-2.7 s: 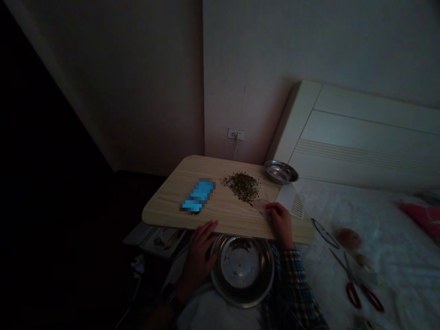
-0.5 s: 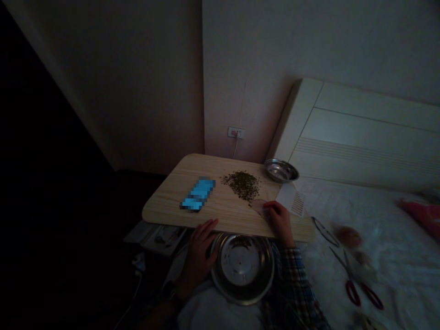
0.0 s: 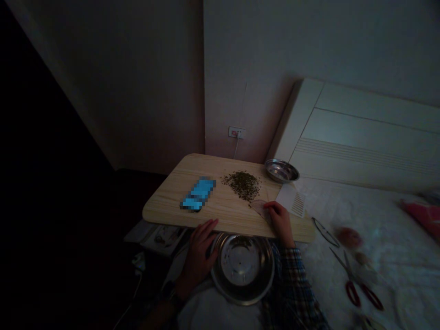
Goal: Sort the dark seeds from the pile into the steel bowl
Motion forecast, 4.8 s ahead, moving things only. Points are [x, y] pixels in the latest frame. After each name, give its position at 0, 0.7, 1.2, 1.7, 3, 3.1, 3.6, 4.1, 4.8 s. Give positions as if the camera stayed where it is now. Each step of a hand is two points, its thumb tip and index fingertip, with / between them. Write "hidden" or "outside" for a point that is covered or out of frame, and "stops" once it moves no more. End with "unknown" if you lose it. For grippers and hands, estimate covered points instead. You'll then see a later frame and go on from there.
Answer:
clear plastic scraper: [259, 206] [259, 206] [258, 207] [258, 208] [257, 209] [258, 209] [259, 213] [256, 217] [252, 221]
right hand: [270, 209]/[264, 208] [271, 209]/[265, 207] [270, 210]/[264, 208] [269, 209]/[264, 208] [270, 209]/[264, 209] [271, 209]/[265, 209] [271, 210]/[266, 210] [267, 214]/[261, 214] [262, 215]/[258, 217]

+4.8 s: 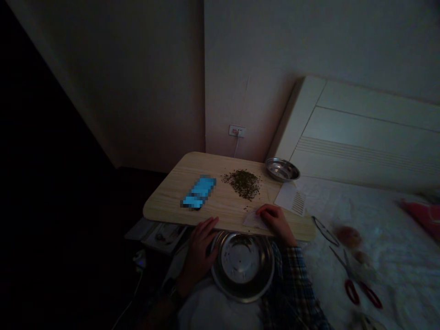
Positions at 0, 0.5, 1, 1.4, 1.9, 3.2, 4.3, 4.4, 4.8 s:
clear plastic scraper: [252, 219] [252, 221] [254, 208] [255, 210] [251, 212] [256, 219] [253, 214] [252, 214] [250, 217]
right hand: [263, 214]/[258, 216] [262, 214]/[257, 217] [266, 207]/[261, 206] [265, 209]/[260, 208] [265, 210]/[258, 210] [264, 213]/[259, 214] [265, 210]/[260, 211] [265, 211]/[259, 212] [262, 214]/[257, 215]

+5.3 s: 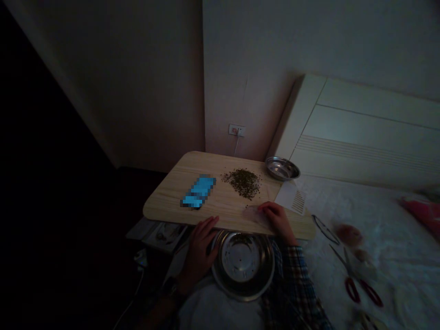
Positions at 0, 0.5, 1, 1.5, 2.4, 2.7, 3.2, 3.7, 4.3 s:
clear plastic scraper: [253, 214] [256, 206] [253, 209] [252, 210] [249, 215] [248, 218] [250, 218] [248, 222] [248, 222]
right hand: [265, 210]/[259, 212] [269, 206]/[263, 205] [266, 208]/[260, 207] [265, 209]/[259, 208] [261, 211]/[256, 214] [259, 214]/[255, 217] [260, 213]/[256, 216] [258, 216]/[255, 221] [258, 216]/[253, 220]

